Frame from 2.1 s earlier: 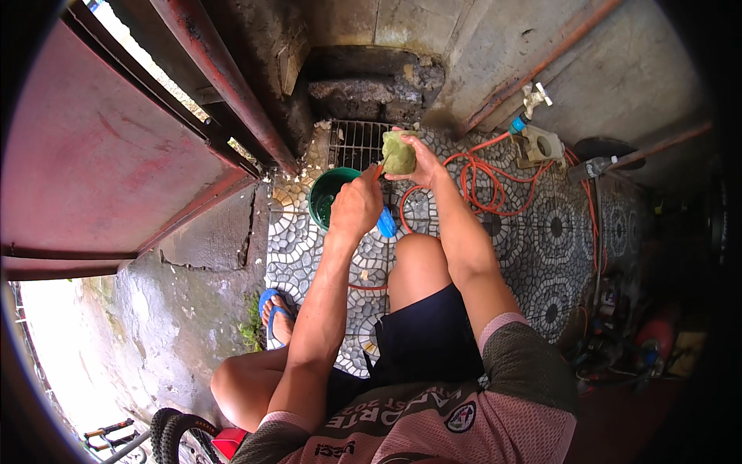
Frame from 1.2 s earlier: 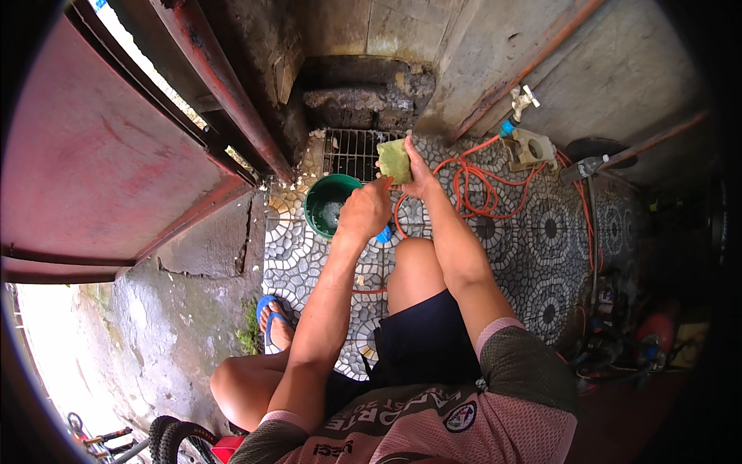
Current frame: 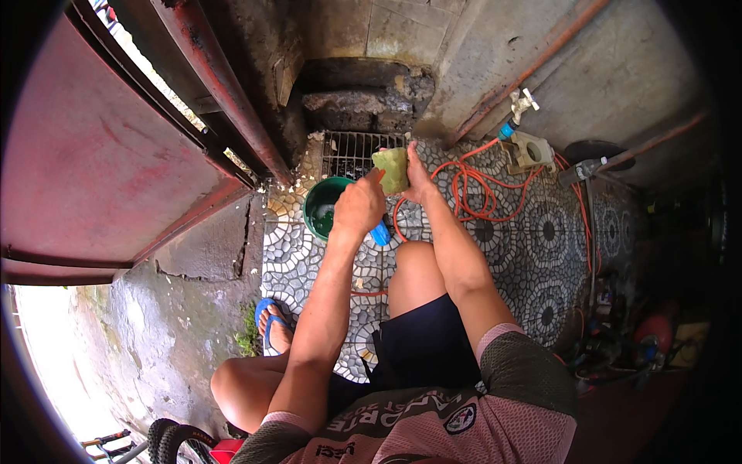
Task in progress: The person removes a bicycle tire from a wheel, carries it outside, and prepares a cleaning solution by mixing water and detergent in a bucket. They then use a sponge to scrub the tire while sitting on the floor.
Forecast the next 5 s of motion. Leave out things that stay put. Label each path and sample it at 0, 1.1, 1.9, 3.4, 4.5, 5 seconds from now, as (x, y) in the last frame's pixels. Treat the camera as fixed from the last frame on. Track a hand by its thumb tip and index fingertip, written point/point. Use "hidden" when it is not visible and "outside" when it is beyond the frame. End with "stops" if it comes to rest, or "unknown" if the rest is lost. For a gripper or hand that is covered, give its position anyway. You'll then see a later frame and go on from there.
yellow-green sponge: (391, 169) (401, 165) (409, 129) hidden (348, 199) (346, 201)
orange water hose: (379, 176) (380, 185) (370, 181) (327, 243) (332, 240) (321, 243)
green plastic bucket: (328, 206) (328, 206) (328, 206) (347, 202) stops
left hand: (381, 185)/(380, 176) (379, 192)/(380, 182) (365, 191)/(366, 178) (326, 241)/(326, 249) (330, 239)/(332, 248) (332, 240)/(334, 249)
right hand: (418, 141)/(383, 150) (393, 156)/(396, 147) (405, 117)/(405, 130) (344, 213)/(342, 206) (349, 209)/(348, 199) (363, 212)/(355, 195)

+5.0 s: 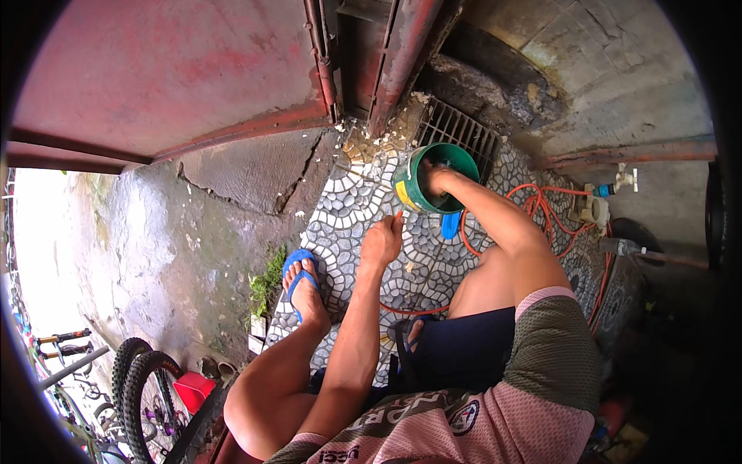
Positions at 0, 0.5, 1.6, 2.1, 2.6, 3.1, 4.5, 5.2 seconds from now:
yellow-green sponge: (425, 174) hidden hidden hidden (400, 180) hidden hidden (395, 190)
orange water hose: (399, 215) (429, 207) (416, 207) (405, 213) (408, 210) (417, 211) (411, 211) (405, 211)
green plastic bucket: (437, 179) (457, 184) (428, 191) (415, 193) (416, 197) (433, 189) (424, 192) (414, 195)
left hand: (414, 216)/(407, 225) (428, 212)/(421, 215) (419, 213)/(411, 200) (410, 214)/(403, 220) (408, 210)/(402, 218) (417, 208)/(409, 221) (414, 209)/(407, 218) (408, 209)/(403, 217)
right hand: (439, 194)/(435, 172) (425, 182)/(423, 177) (410, 207)/(407, 200) (390, 202)/(389, 195) (399, 183)/(407, 182) (398, 203)/(396, 193) (399, 202)/(395, 191) (407, 192)/(402, 186)

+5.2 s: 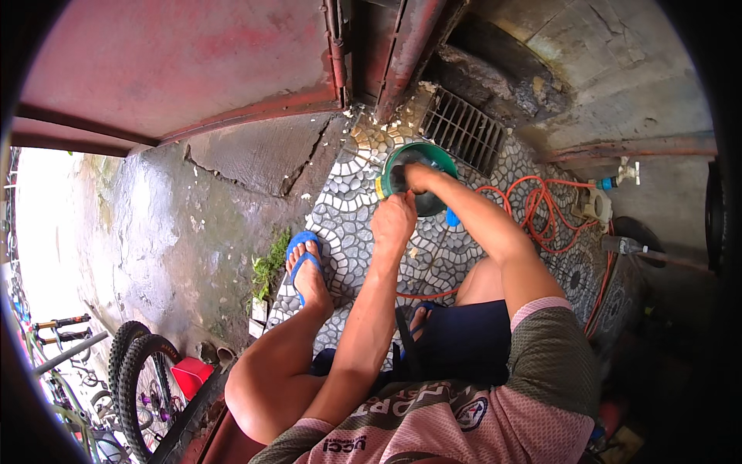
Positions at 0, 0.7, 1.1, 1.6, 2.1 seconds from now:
orange water hose: (408, 195) (415, 193) (417, 191) (459, 181) (396, 194)
left hand: (412, 192)/(406, 201) (421, 198)/(413, 202) (415, 196)/(404, 189) (440, 165)/(440, 154) (380, 112)/(394, 120)
right hand: (410, 178)/(404, 173) (395, 173)/(404, 180) (404, 175)/(404, 169) (461, 153)/(450, 162) (397, 186)/(391, 194)

